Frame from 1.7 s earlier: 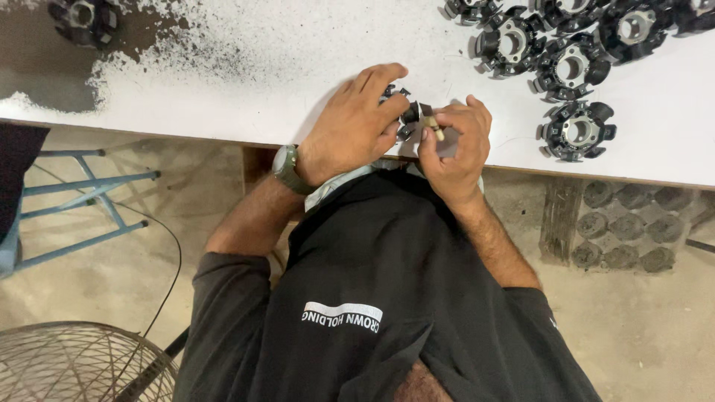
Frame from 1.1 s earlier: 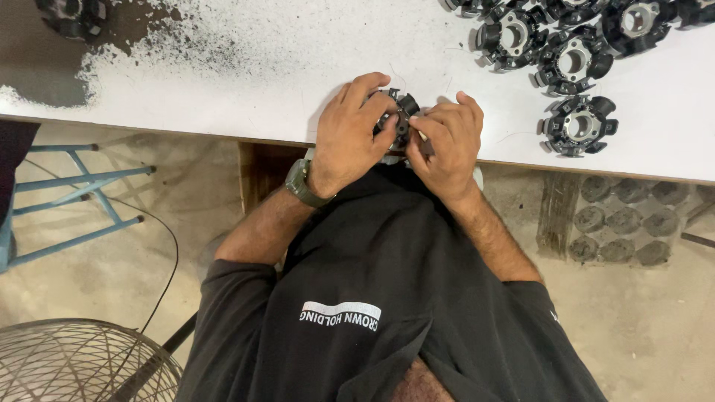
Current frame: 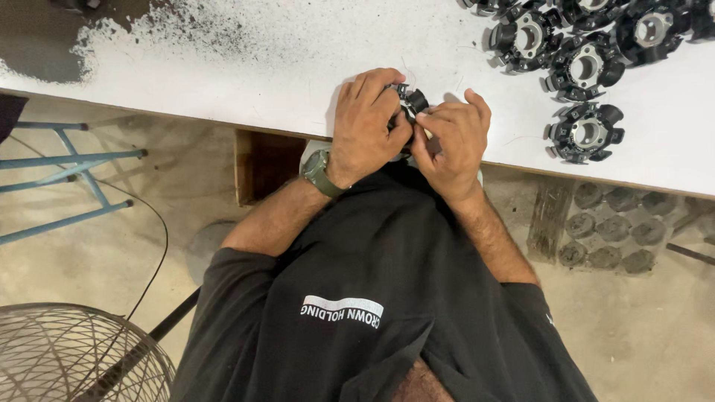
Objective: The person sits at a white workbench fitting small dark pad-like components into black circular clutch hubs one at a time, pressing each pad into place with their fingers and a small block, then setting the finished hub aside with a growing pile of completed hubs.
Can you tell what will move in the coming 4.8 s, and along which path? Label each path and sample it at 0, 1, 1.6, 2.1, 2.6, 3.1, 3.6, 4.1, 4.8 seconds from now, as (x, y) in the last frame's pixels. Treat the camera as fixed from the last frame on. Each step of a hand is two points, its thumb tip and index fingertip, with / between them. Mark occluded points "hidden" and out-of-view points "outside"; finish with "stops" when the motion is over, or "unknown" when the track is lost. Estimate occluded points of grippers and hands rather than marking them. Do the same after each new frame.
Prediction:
small blade with taped grip: (430, 136) (442, 131) (443, 129) (438, 143) (435, 142) (431, 146) (441, 142) (440, 142) (445, 102)
black circular hub with metal center: (407, 109) (407, 113) (405, 113) (407, 127) (406, 126) (409, 126) (421, 117) (493, 92) (504, 93)
left hand: (399, 114)/(394, 109) (402, 110)/(400, 94) (392, 108)/(396, 101) (402, 113)/(404, 98) (393, 120)/(398, 105) (395, 122)/(396, 111) (406, 128)/(405, 118) outside (410, 136)/(410, 75)
right hand: (418, 122)/(422, 117) (432, 122)/(438, 110) (432, 119)/(439, 108) (424, 129)/(431, 125) (423, 128)/(428, 124) (419, 130)/(423, 127) (433, 122)/(438, 117) (433, 126)/(437, 120) (439, 122)/(437, 111)

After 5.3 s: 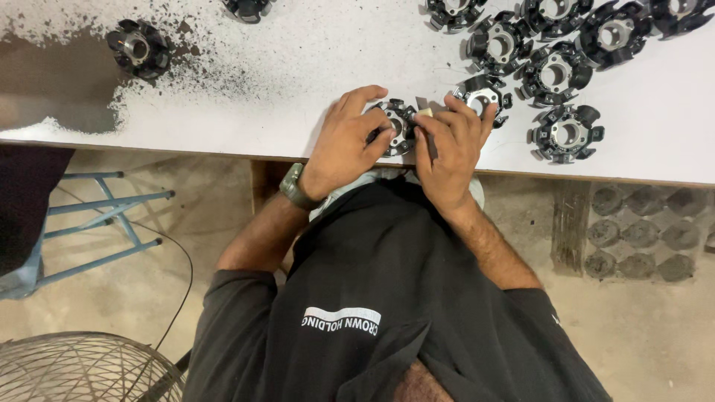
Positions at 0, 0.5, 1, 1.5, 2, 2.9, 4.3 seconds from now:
small blade with taped grip: (425, 115) (434, 123) (425, 154) (425, 153) (425, 154) (430, 146) (424, 156)
black circular hub with metal center: (391, 127) (394, 132) (394, 137) (393, 133) (398, 130) (395, 134) (398, 142)
left hand: (390, 138)/(384, 131) (395, 147)/(404, 130) (394, 141)/(391, 130) (397, 141)/(395, 133) (396, 136)/(390, 133) (396, 130)/(390, 115) (390, 135)/(393, 123)
right hand: (419, 131)/(418, 118) (429, 138)/(430, 130) (416, 146)/(418, 138) (413, 140)/(415, 135) (414, 143)/(417, 138) (421, 139)/(423, 130) (414, 146)/(415, 138)

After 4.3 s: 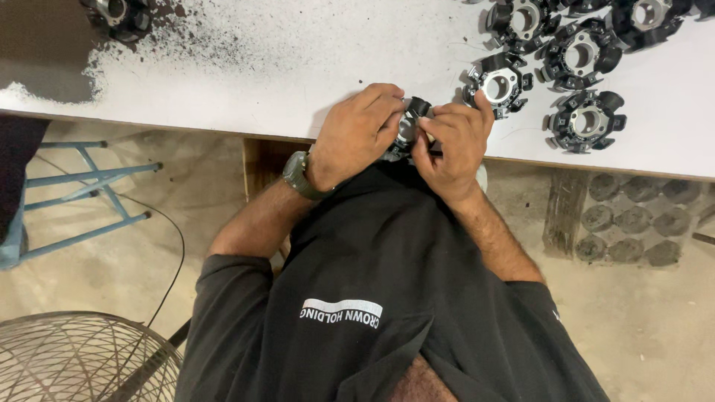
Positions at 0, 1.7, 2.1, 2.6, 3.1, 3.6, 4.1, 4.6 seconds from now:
small blade with taped grip: (432, 142) (462, 123) (453, 116) (441, 109) (447, 117) (437, 144) stops
black circular hub with metal center: (407, 127) (559, 92) stops
black circular hub with metal center: hidden outside (334, 79) (408, 113) (418, 118) (409, 118) stops
left hand: (397, 117)/(401, 105) outside (348, 117)/(328, 50) (411, 134)/(402, 118) (404, 137)/(414, 119) (409, 128)/(407, 114) (405, 128)/(405, 118) (413, 127)/(405, 122)
right hand: (422, 129)/(424, 122) (461, 133)/(477, 132) (452, 126)/(463, 123) (437, 118)/(440, 113) (446, 125)/(456, 119) (429, 136)/(435, 130) stops

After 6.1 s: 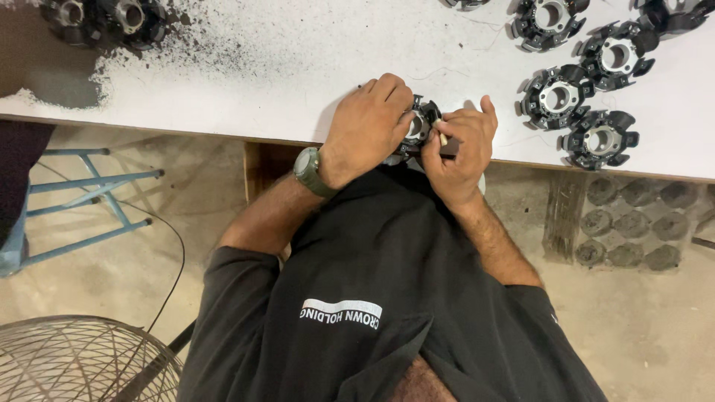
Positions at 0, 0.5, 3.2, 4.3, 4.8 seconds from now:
small blade with taped grip: (445, 141) (446, 138) (459, 121) (440, 117) (432, 136)
black circular hub with metal center: (412, 126) (415, 125) (557, 94) stops
black circular hub with metal center: (133, 19) (133, 19) (179, 16) (395, 108) (401, 122)
left hand: (411, 118)/(407, 101) (406, 126)/(409, 113) outside (395, 126)/(396, 102) (402, 130)/(397, 120)
right hand: (436, 131)/(443, 126) (436, 130)/(442, 125) (462, 132)/(475, 130) (442, 124)/(453, 120) (423, 132)/(431, 126)

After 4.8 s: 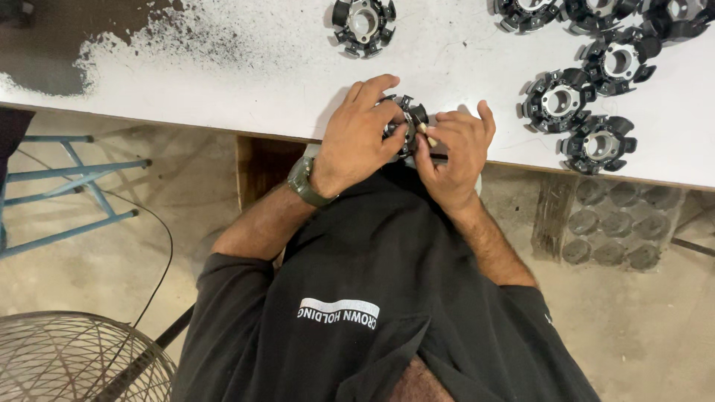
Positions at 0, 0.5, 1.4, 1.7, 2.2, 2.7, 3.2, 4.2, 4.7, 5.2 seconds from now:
left hand: (401, 132)/(396, 122) (401, 131)/(401, 122) (405, 126)/(397, 123) (403, 125)/(398, 122) (395, 116)/(389, 103) (396, 106)/(394, 96) (396, 107)/(397, 99) (399, 121)/(400, 112) stops
right hand: (422, 135)/(430, 129) (422, 138)/(428, 134) (427, 133)/(434, 129) (425, 135)/(430, 134) (438, 130)/(447, 130) (433, 127)/(441, 125) (433, 128)/(442, 125) (431, 127)/(441, 126) (427, 129)/(438, 129) (420, 126)/(431, 124)

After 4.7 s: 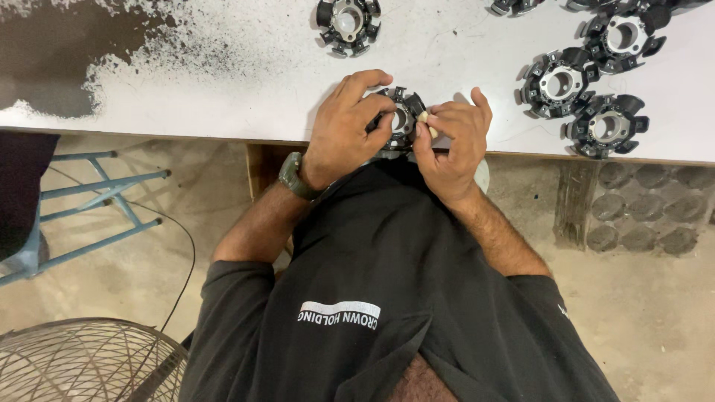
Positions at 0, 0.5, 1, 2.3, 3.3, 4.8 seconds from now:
small blade with taped grip: (430, 126) (423, 122) (421, 120) (414, 120) (429, 131) (418, 127)
right hand: (422, 122)/(432, 120) (415, 119)/(424, 116) (411, 119)/(421, 114) (407, 119)/(417, 120) (422, 128)/(433, 129) (416, 134)/(421, 133)

